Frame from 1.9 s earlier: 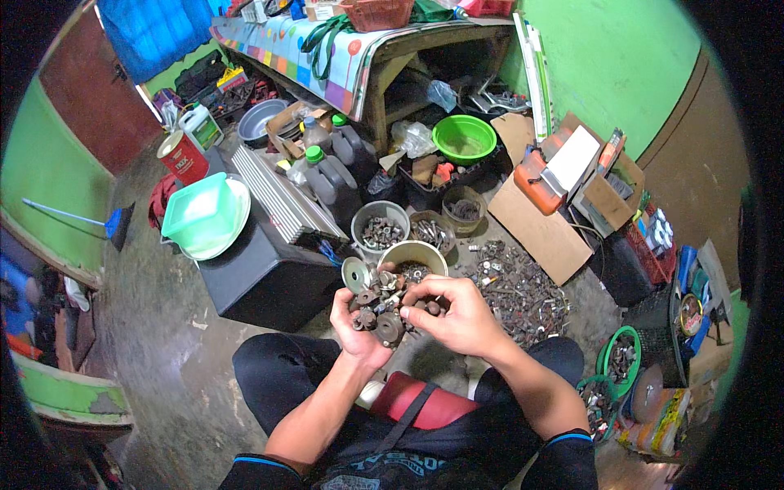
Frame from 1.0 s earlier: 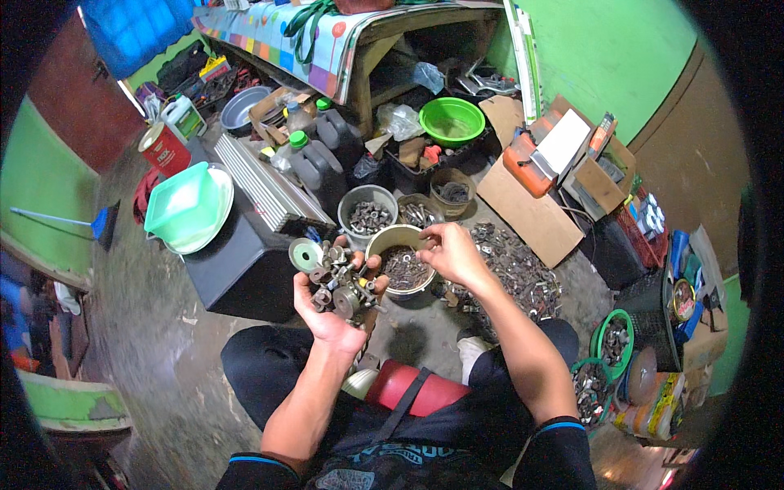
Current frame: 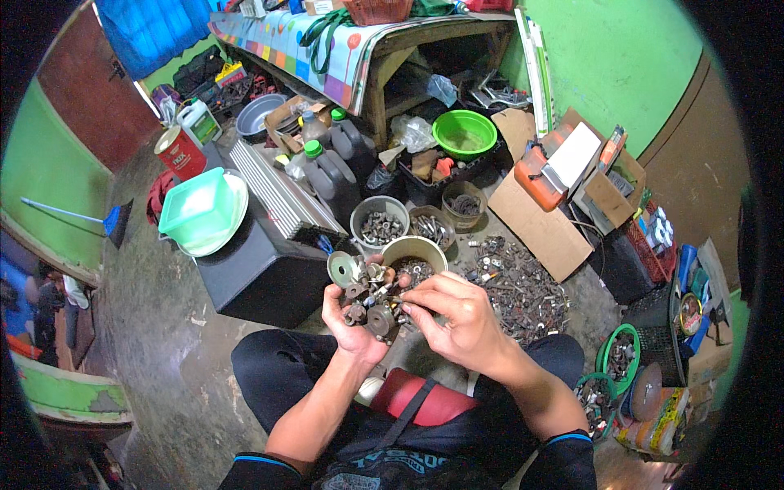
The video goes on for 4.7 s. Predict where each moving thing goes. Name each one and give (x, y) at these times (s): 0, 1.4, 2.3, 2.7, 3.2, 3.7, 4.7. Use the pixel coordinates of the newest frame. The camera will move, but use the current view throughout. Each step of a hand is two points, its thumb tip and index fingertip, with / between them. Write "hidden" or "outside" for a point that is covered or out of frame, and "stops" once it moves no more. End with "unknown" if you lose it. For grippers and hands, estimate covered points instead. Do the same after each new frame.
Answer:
right hand: (413, 313)/(408, 298) (405, 320)/(405, 304) (428, 261)/(424, 257) (432, 254)/(431, 241) (416, 310)/(403, 294) (428, 292)/(430, 272) (438, 261)/(435, 247)

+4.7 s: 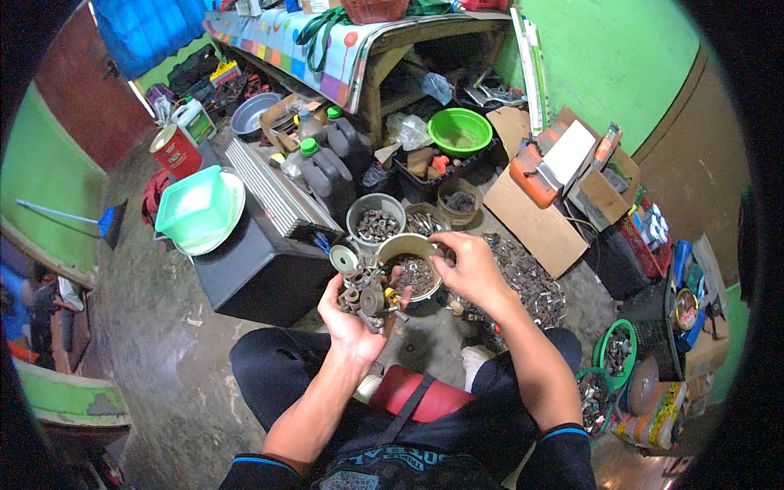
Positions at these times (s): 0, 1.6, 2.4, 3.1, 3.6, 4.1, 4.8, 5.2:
handful of scrap metal parts: (366, 290) (387, 293) (393, 288) (349, 278) (332, 281) (344, 281) (375, 295) (374, 297)
dark metal bolt: hidden (416, 288) (421, 303) (438, 259) hidden hidden hidden hidden
left hand: (342, 274)/(374, 257) (395, 290)/(404, 271) (410, 307)/(412, 269) (353, 277)/(356, 256) (331, 276)/(337, 263) (341, 272)/(348, 262) (352, 267)/(375, 264) (358, 269)/(376, 268)
right hand: (437, 257)/(433, 243) (417, 307)/(426, 300) (427, 285)/(437, 303) (445, 264)/(443, 253) (450, 289)/(449, 282) (423, 226)/(422, 214) (403, 312)/(397, 288) (407, 308)/(410, 292)

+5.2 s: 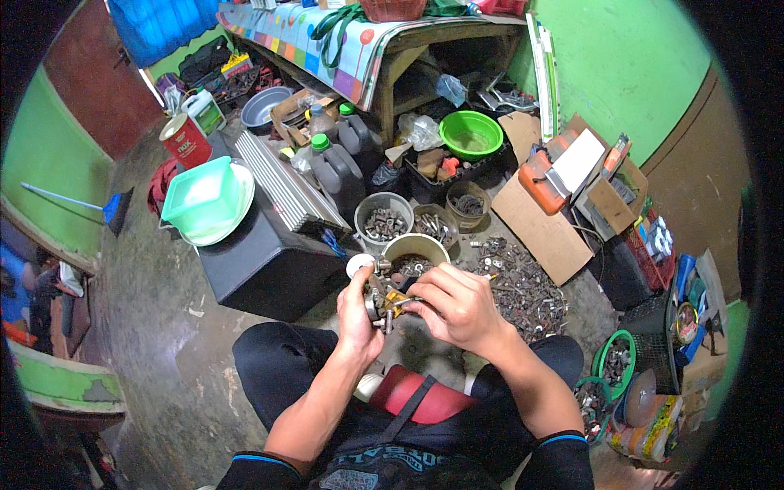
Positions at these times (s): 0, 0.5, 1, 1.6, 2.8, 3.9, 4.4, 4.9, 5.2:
handful of scrap metal parts: (381, 295) (375, 291) (334, 286) (352, 288) (324, 287) (385, 290) (388, 289) (386, 283) (391, 282)
left hand: (366, 267)/(384, 267) (351, 261)/(367, 261) (302, 258)/(327, 251) (324, 258)/(348, 257) (295, 262)/(323, 256) (358, 260)/(380, 257) (362, 262)/(382, 263) (352, 253)/(373, 252) (361, 251)/(381, 256)
right hand: (414, 308)/(418, 292) (413, 304)/(418, 292) (438, 284)/(451, 284) (427, 272)/(429, 266) (397, 355)/(397, 350) (416, 340)/(412, 311) (409, 327)/(404, 309) (399, 325)/(396, 315) (403, 323)/(403, 313)

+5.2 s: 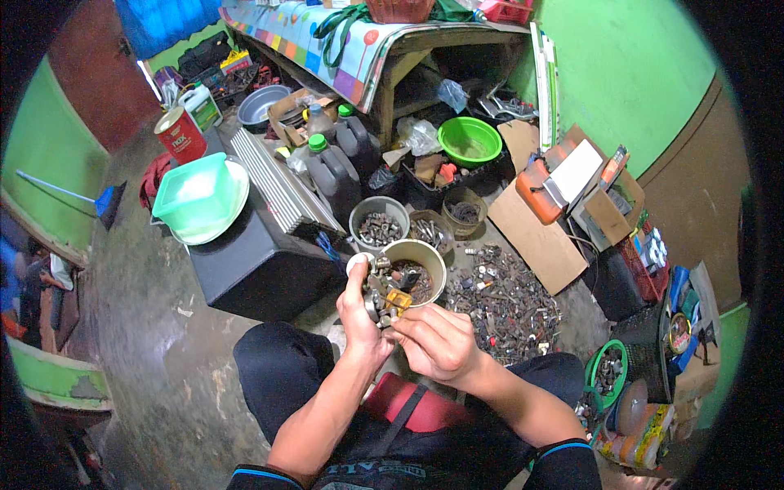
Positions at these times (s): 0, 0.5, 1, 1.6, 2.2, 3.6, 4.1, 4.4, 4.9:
handful of scrap metal parts: (387, 292) (391, 290) (362, 293) (321, 292) (329, 294) (348, 294) (336, 291) stops
left hand: (357, 258)/(378, 264) (364, 255)/(384, 261) (336, 262)/(362, 263) (294, 271)/(316, 267) (301, 268)/(325, 268) (322, 268)/(340, 266) (308, 267)/(330, 267) stops
right hand: (400, 334)/(400, 324) (414, 327)/(409, 313) (443, 275)/(445, 266) (439, 289)/(437, 286) (432, 272)/(430, 263) (412, 289)/(409, 272) (431, 265)/(423, 266) (433, 261)/(426, 263) (428, 267)/(425, 266)

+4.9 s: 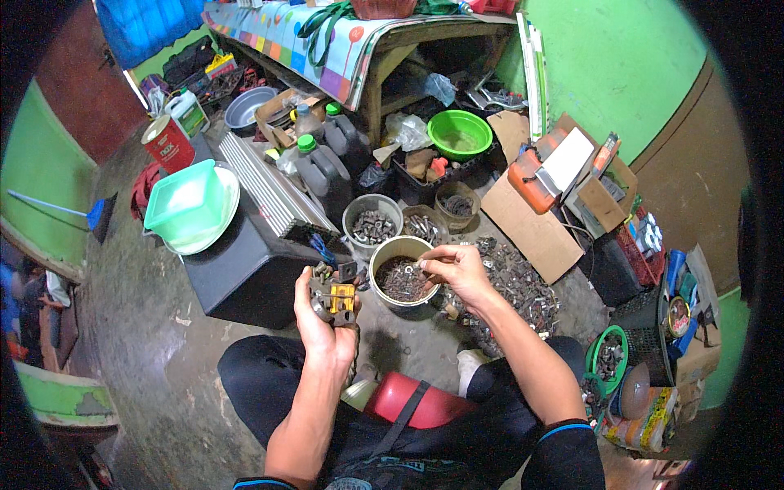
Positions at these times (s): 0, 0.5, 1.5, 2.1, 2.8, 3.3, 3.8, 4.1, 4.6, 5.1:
handful of scrap metal parts: (333, 294) (322, 293) (347, 299) (361, 296) (329, 298) (335, 298) (361, 299) (369, 298) stops
left hand: (302, 269)/(324, 267) (292, 272)/(316, 269) (319, 273)/(338, 269) (340, 275)/(350, 277) (298, 275)/(316, 270) (305, 275)/(328, 270) (342, 273)/(360, 273) (353, 275)/(374, 277) stops
right hand: (424, 263)/(421, 262) (413, 256)/(410, 248) (406, 285)/(404, 271) (391, 300)/(391, 288) (420, 259)/(419, 254) (423, 254)/(423, 247) (409, 324)/(382, 310) (413, 323)/(386, 312) (408, 324)/(385, 309) (404, 329)/(379, 314)

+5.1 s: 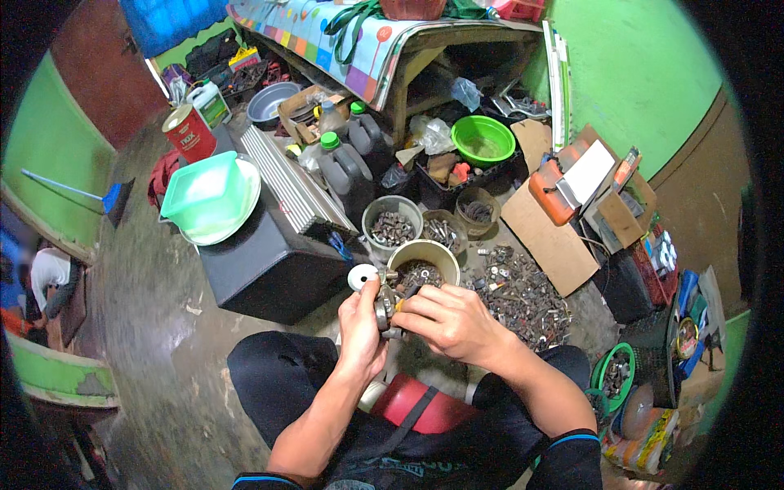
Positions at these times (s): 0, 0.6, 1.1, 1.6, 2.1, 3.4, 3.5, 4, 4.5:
handful of scrap metal parts: (388, 305) (389, 302) (386, 302) (385, 304) (384, 302) (372, 293) (372, 293) (381, 304) (403, 315)
flat rusty metal piece: hidden (394, 331) (392, 329) (394, 329) (398, 322) (469, 285) (469, 283) hidden hidden
left hand: (370, 278)/(391, 280) (370, 275)/(390, 279) (366, 277)/(388, 278) (365, 277)/(386, 279) (364, 277)/(382, 282) (352, 271)/(369, 268) (352, 271)/(369, 268) (359, 276)/(382, 278) (384, 284)/(408, 295)
right hand: (421, 334)/(398, 318) (416, 328)/(411, 315) (427, 331)/(400, 316) (420, 323)/(413, 310) (414, 314)/(417, 298) (463, 293)/(464, 285) (462, 292)/(464, 285) (443, 270)/(446, 258) (437, 321)/(430, 305)

